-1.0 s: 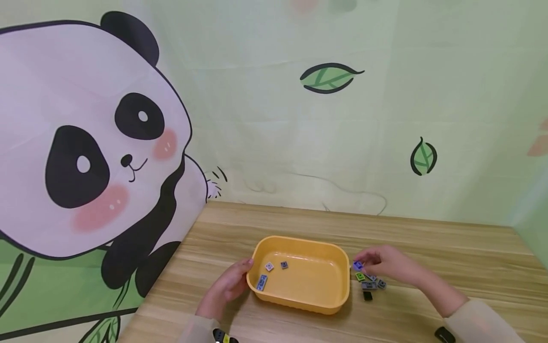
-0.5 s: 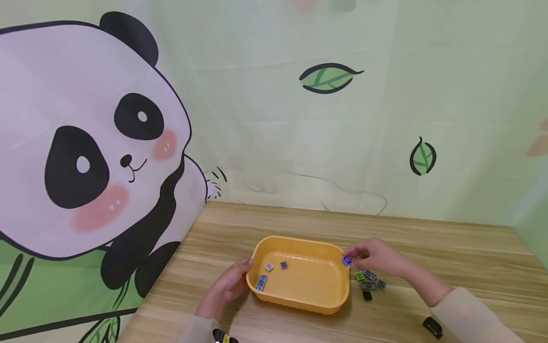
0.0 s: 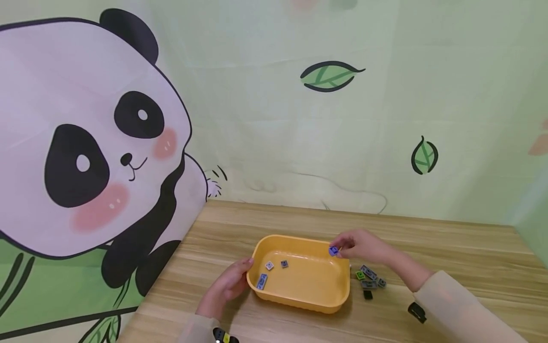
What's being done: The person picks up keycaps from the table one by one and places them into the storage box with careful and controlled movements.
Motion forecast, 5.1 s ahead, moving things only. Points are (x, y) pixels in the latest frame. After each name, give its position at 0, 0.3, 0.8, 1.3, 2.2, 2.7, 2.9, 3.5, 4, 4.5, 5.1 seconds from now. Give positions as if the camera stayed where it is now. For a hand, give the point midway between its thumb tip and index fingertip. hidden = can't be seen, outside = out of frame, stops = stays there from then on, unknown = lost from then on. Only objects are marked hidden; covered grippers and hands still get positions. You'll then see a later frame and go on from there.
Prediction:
dark blue square keycap: (333, 251) (327, 246) (310, 240) (296, 237) (279, 240) (276, 246) (277, 249) (275, 254) stops
right hand: (325, 246) (319, 241) (305, 236) (292, 233) (278, 236) (275, 242) (273, 244) (271, 250) (272, 250) (277, 243) (283, 228)

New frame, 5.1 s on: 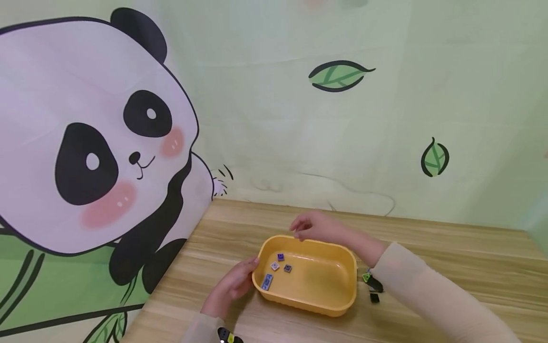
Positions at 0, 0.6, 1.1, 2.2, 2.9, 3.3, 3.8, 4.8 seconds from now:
right hand: (289, 229) (321, 230) (350, 240) (384, 275) (380, 277) (378, 277) (377, 278) (380, 273)

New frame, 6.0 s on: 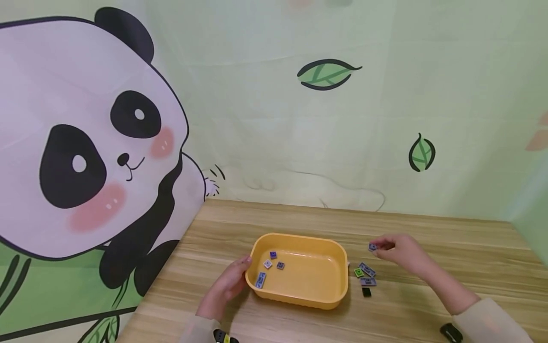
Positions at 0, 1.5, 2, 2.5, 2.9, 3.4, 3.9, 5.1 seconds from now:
gray-blue square keycap: (372, 247) (337, 235) (317, 229) (300, 227) (291, 228) (287, 235) (285, 243) (285, 253)
right hand: (361, 242) (328, 233) (310, 228) (296, 226) (288, 227) (284, 232) (281, 239) (282, 249)

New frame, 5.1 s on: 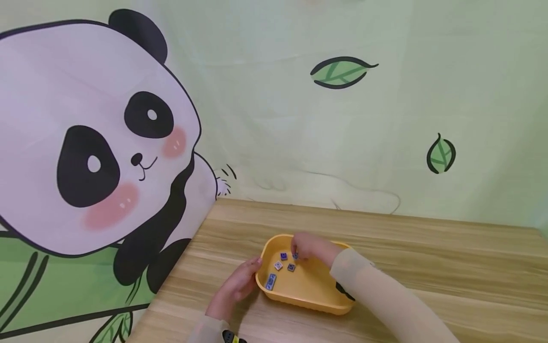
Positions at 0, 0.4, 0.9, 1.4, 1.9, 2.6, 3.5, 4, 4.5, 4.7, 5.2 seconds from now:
right hand: (292, 251) (292, 253) (293, 252) (293, 247) (300, 237) (322, 224) (372, 261) (377, 275) (377, 282) stops

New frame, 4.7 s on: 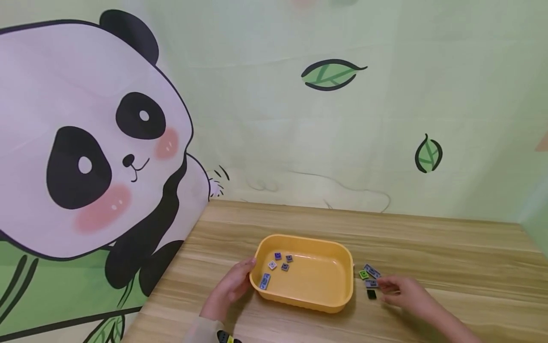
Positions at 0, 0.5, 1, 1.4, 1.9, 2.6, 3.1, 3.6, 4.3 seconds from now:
black square keycap: (372, 294) (372, 294) (372, 294) (370, 294) (371, 292) (372, 271) (363, 253) (343, 245) (316, 233)
right hand: (367, 279) (365, 281) (360, 283) (357, 283) (357, 282) (360, 264) (351, 250) (332, 242) (309, 231)

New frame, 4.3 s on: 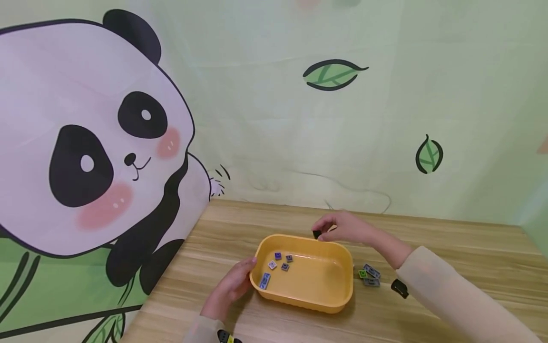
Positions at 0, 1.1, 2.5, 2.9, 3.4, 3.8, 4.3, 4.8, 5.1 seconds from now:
black square keycap: (317, 233) (284, 233) (279, 264) (278, 268) (277, 271) (278, 273) (282, 275) stops
right hand: (310, 231) (280, 229) (275, 259) (275, 262) (275, 265) (276, 267) (280, 268) (280, 261) (280, 255)

